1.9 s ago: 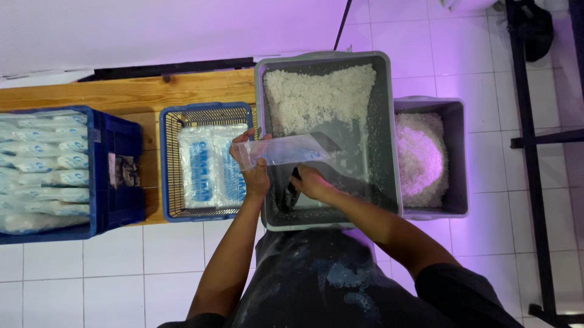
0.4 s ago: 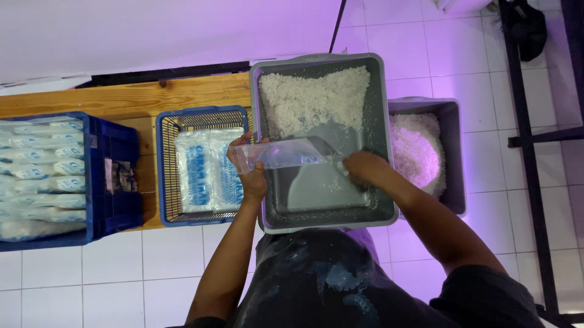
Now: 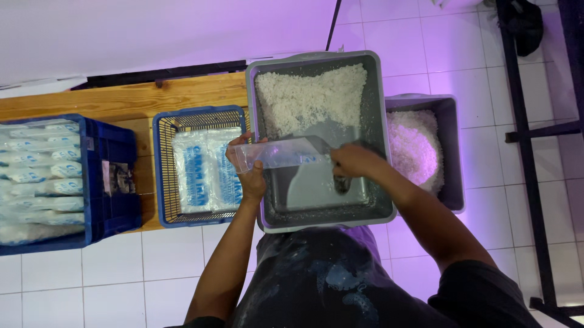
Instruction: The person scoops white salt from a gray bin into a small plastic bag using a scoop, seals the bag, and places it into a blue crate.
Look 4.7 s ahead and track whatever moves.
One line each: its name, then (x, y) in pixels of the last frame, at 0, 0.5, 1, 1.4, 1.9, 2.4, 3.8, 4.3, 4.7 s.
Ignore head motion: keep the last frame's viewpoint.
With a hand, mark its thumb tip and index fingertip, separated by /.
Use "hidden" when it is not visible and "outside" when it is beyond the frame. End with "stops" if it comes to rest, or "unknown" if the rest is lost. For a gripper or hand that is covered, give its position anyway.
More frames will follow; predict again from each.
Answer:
clear plastic bag with blue print: (276, 154) (278, 154) (279, 154) (275, 155) (276, 156) (276, 156) (271, 164) (267, 168) (266, 168)
small black scoop: (341, 180) (338, 159) (336, 160) (334, 160) (334, 167) hidden (331, 149) (280, 155) (276, 133)
left hand: (261, 163)/(238, 138) (260, 163)/(238, 139) (259, 164)/(237, 140) (257, 163)/(237, 139) (260, 163)/(238, 140) (260, 164)/(238, 140) (284, 165)/(256, 142) (277, 168)/(256, 145) (279, 166)/(259, 146)
right hand: (336, 176)/(333, 167) (333, 156)/(333, 147) (333, 130)/(336, 120) (323, 157)/(322, 146) (322, 159)/(319, 148) (321, 118)/(323, 111) (345, 177)/(348, 175) (282, 179)/(292, 180) (272, 148)/(287, 148)

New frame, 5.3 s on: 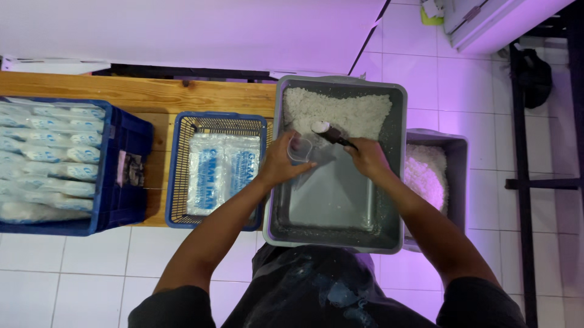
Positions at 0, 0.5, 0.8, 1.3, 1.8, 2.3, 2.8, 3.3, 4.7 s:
small black scoop: (332, 135) (336, 136) (315, 146) (317, 146) (342, 155) (342, 162) (329, 162) (310, 137) (314, 151)
right hand: (342, 148)/(342, 144) (361, 142)/(359, 137) (329, 142)/(336, 146) (345, 151)/(343, 146) (359, 165)/(359, 155) (358, 173)/(360, 163) (335, 183)/(339, 185) (315, 147)/(319, 151) (324, 156)/(339, 156)

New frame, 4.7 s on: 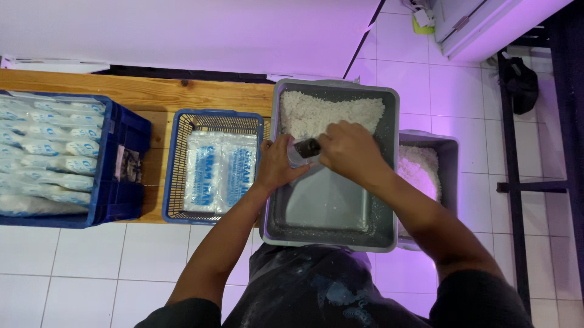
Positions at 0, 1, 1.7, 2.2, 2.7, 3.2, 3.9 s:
small black scoop: (308, 147) (326, 134) (331, 130) (321, 135) (312, 134) (352, 149) (329, 129)
right hand: (319, 152)/(333, 152) (335, 141)/(339, 144) (343, 142)/(345, 139) (339, 138)/(345, 136) (329, 138)/(335, 136) (358, 163)/(366, 168) (334, 140)/(339, 141)

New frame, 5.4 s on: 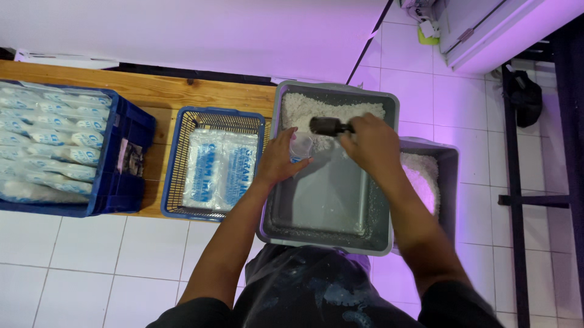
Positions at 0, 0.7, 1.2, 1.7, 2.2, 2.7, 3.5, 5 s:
small black scoop: (327, 126) (315, 131) (333, 130) (318, 134) (313, 135) (326, 153) (323, 136) (341, 146)
right hand: (347, 137)/(353, 136) (320, 141)/(325, 147) (343, 144)/(346, 142) (335, 141)/(342, 138) (329, 142)/(338, 142) (330, 167)/(338, 169) (328, 150)/(334, 149) (346, 157)/(354, 160)

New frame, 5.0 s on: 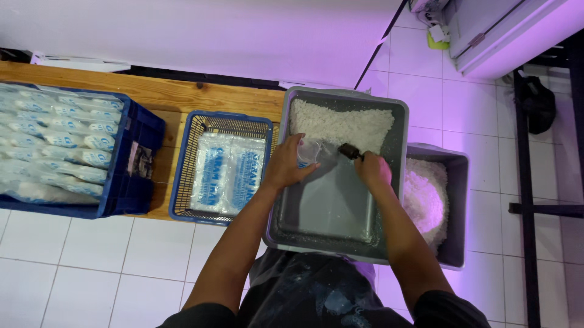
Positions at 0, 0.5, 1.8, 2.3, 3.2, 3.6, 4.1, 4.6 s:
small black scoop: (349, 151) (326, 132) (317, 142) (340, 154) (339, 134) (332, 137) (318, 140) (349, 148)
right hand: (355, 162)/(363, 166) (332, 141)/(336, 143) (332, 146)/(341, 150) (342, 167)/(353, 169) (348, 149)/(352, 145) (351, 146)/(355, 140) (331, 148)/(337, 144) (354, 161)/(363, 164)

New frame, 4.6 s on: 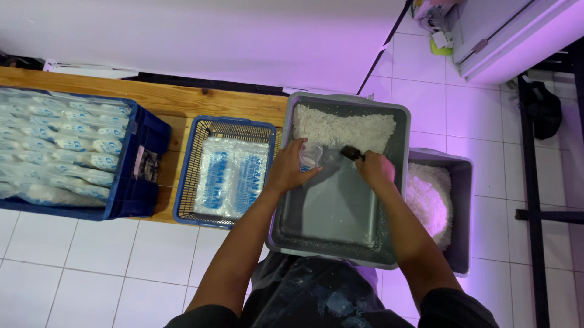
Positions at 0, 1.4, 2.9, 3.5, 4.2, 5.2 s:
small black scoop: (352, 153) (329, 142) (318, 138) (346, 133) (319, 148) (315, 144)
right hand: (357, 165)/(366, 168) (343, 150)/(347, 143) (324, 145)/(325, 149) (363, 139)/(360, 135) (334, 152)/(343, 155) (315, 151)/(319, 153)

